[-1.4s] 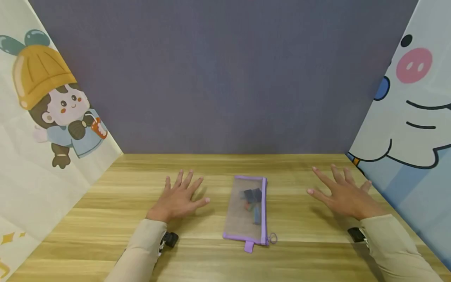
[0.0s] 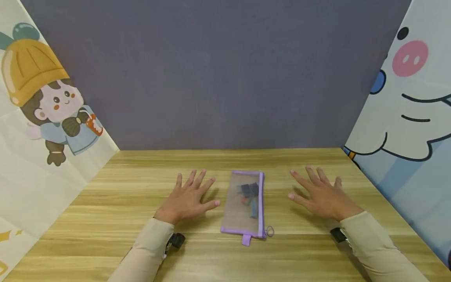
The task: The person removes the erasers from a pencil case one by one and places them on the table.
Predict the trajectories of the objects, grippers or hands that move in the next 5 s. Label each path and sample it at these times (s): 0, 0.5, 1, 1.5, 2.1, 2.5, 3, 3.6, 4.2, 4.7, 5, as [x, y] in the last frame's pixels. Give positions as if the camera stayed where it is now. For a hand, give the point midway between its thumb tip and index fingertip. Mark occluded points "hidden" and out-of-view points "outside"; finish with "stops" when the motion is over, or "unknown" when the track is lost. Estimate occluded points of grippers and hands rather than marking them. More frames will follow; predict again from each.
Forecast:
left hand: [217, 191] [221, 193] [222, 197] [221, 199] [226, 204] [233, 209] [237, 214] [243, 219] [251, 228] [254, 233] [253, 239]
right hand: [294, 184] [289, 187] [286, 189] [285, 188] [281, 199] [276, 205] [271, 210] [268, 226] [270, 236] [271, 238] [267, 236]

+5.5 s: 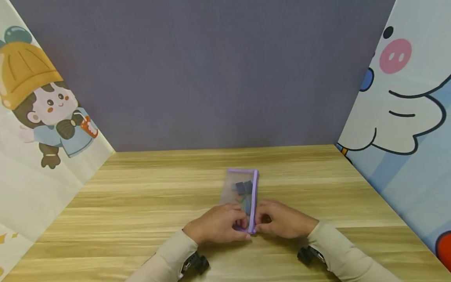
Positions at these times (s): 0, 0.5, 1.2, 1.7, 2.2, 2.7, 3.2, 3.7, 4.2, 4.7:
right hand: [260, 231] [257, 230] [255, 228] [255, 226] [255, 224] [255, 227] [253, 225] stops

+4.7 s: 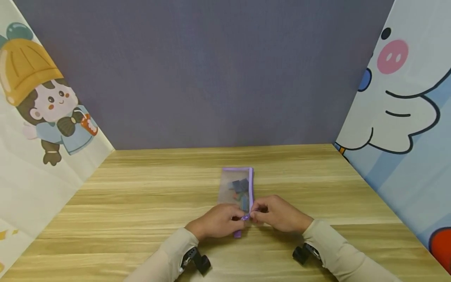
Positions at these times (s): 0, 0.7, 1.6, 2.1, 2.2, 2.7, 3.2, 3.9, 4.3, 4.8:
right hand: [254, 219] [254, 218] [255, 217] [257, 216] [257, 216] [257, 214] [257, 214] [259, 213] stops

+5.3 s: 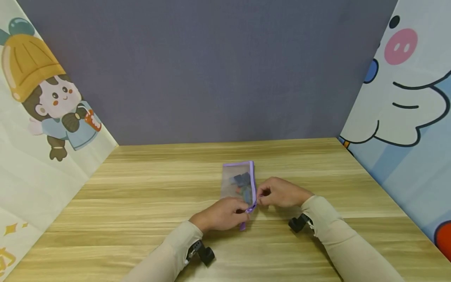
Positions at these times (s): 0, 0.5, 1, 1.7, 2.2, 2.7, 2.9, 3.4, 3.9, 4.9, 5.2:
right hand: [262, 204] [261, 203] [261, 205] [260, 203] [263, 201] [262, 199] [262, 198] [261, 198] [263, 197] stops

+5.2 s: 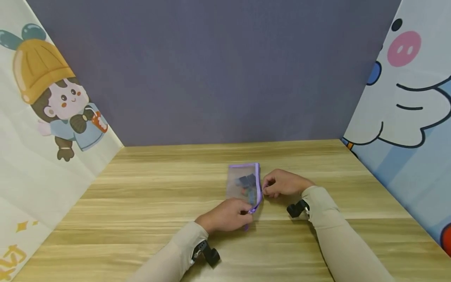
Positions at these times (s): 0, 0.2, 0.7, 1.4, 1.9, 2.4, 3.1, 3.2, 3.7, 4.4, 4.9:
right hand: [266, 194] [266, 194] [266, 193] [266, 190] [266, 187] stops

